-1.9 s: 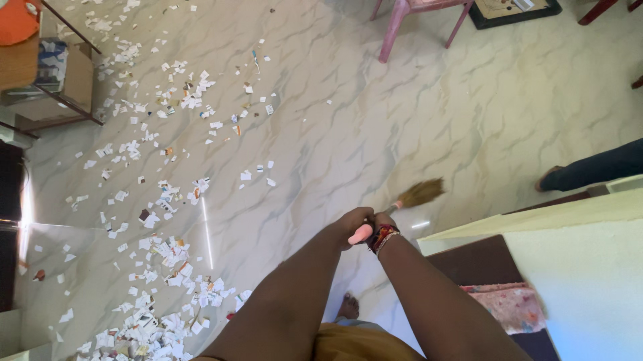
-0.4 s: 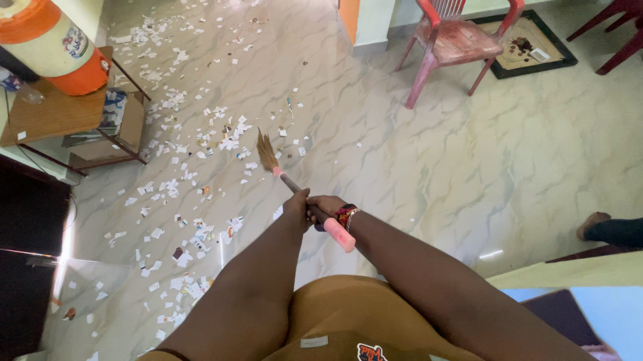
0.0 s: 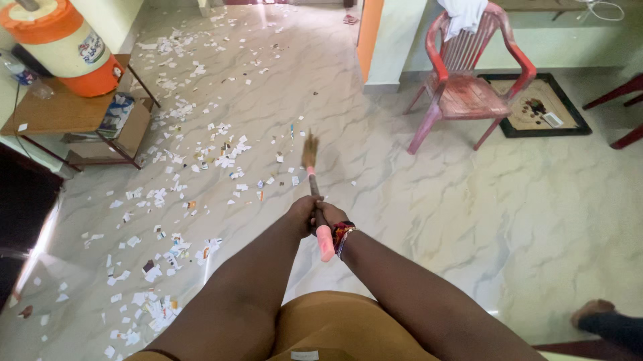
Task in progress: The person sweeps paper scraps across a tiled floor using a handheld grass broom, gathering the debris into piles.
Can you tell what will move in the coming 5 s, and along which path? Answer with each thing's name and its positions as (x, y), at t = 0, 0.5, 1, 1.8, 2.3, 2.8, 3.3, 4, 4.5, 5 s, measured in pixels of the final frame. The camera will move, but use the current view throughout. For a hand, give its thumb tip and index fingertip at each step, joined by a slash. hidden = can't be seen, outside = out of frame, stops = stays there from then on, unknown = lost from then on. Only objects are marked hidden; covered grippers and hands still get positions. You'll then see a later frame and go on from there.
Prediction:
grass broom with pink-tipped handle: (312, 180) (364, 186) (305, 179) (276, 152) (269, 190) (230, 186) (303, 184) (264, 212) (179, 204) (234, 115)
left hand: (320, 197)/(319, 206) (361, 199)/(364, 206) (312, 194)/(315, 200) (283, 172)/(286, 174) (270, 199)/(276, 202) (249, 187)/(253, 193) (290, 190)/(296, 195) (246, 201)/(256, 206) (203, 193)/(177, 210) (249, 119)/(250, 124)
right hand: (317, 201)/(312, 206) (362, 199)/(354, 205) (312, 194)/(307, 200) (284, 171)/(279, 181) (271, 200)/(265, 204) (249, 191)/(247, 198) (278, 195)/(278, 201) (246, 230)/(242, 231) (214, 198)/(209, 199) (247, 121)/(246, 127)

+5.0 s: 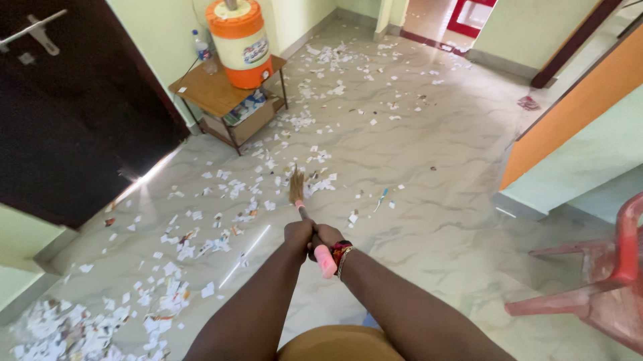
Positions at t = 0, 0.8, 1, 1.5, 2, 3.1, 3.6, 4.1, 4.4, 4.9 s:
grass broom with pink-tipped handle: (302, 212) (427, 187) (407, 190) (349, 178) (380, 171) (312, 148) (274, 118) (272, 95) (278, 96) (301, 95)
left hand: (315, 225)/(314, 229) (426, 201)/(428, 207) (410, 207)/(412, 212) (371, 197)/(361, 200) (381, 195)/(381, 197) (309, 166)/(312, 171) (286, 134)/(289, 137) (282, 111)/(283, 112) (287, 112)/(284, 115) (306, 115)/(302, 117)
right hand: (312, 225)/(307, 231) (431, 196)/(422, 203) (412, 205)/(404, 211) (377, 199)/(373, 204) (381, 194)/(372, 200) (306, 163)/(298, 172) (288, 134)/(285, 144) (284, 109)/(282, 116) (289, 108)/(286, 115) (307, 118)/(301, 123)

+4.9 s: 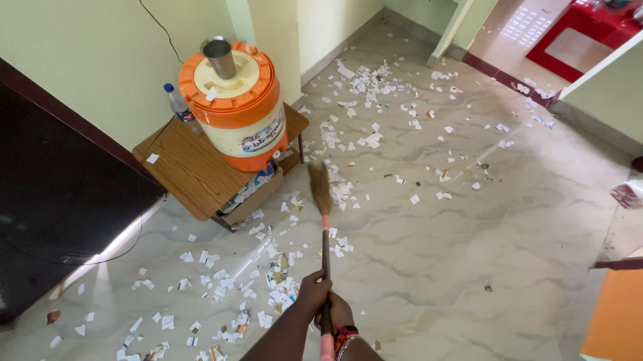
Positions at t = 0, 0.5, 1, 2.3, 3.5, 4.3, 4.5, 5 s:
grass broom with pink-tipped handle: (325, 236) (313, 271) (236, 291) (270, 313) (364, 294) outside outside outside
left hand: (330, 281)/(323, 269) (315, 328)/(309, 309) (257, 332)/(246, 319) outside/(274, 341) (357, 323)/(358, 323) outside outside outside
right hand: (332, 290)/(320, 298) (318, 337)/(304, 342) (265, 337)/(259, 346) outside (355, 320)/(337, 326) outside outside outside

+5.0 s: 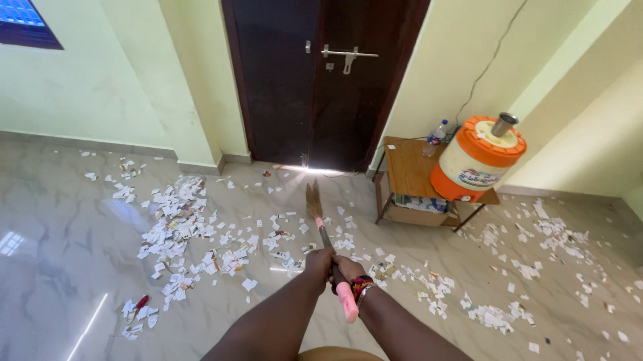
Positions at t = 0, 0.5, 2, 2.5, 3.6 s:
grass broom with pink-tipped handle: (323, 232) (284, 177) (269, 162) (232, 172) (229, 166)
left hand: (333, 251)/(335, 255) (295, 196)/(296, 200) (286, 175)/(288, 178) (260, 185)/(258, 187) (251, 174)/(254, 174)
right hand: (334, 255)/(330, 268) (294, 200)/(291, 209) (286, 169)/(288, 176) (262, 180)/(261, 186) (255, 173)/(259, 180)

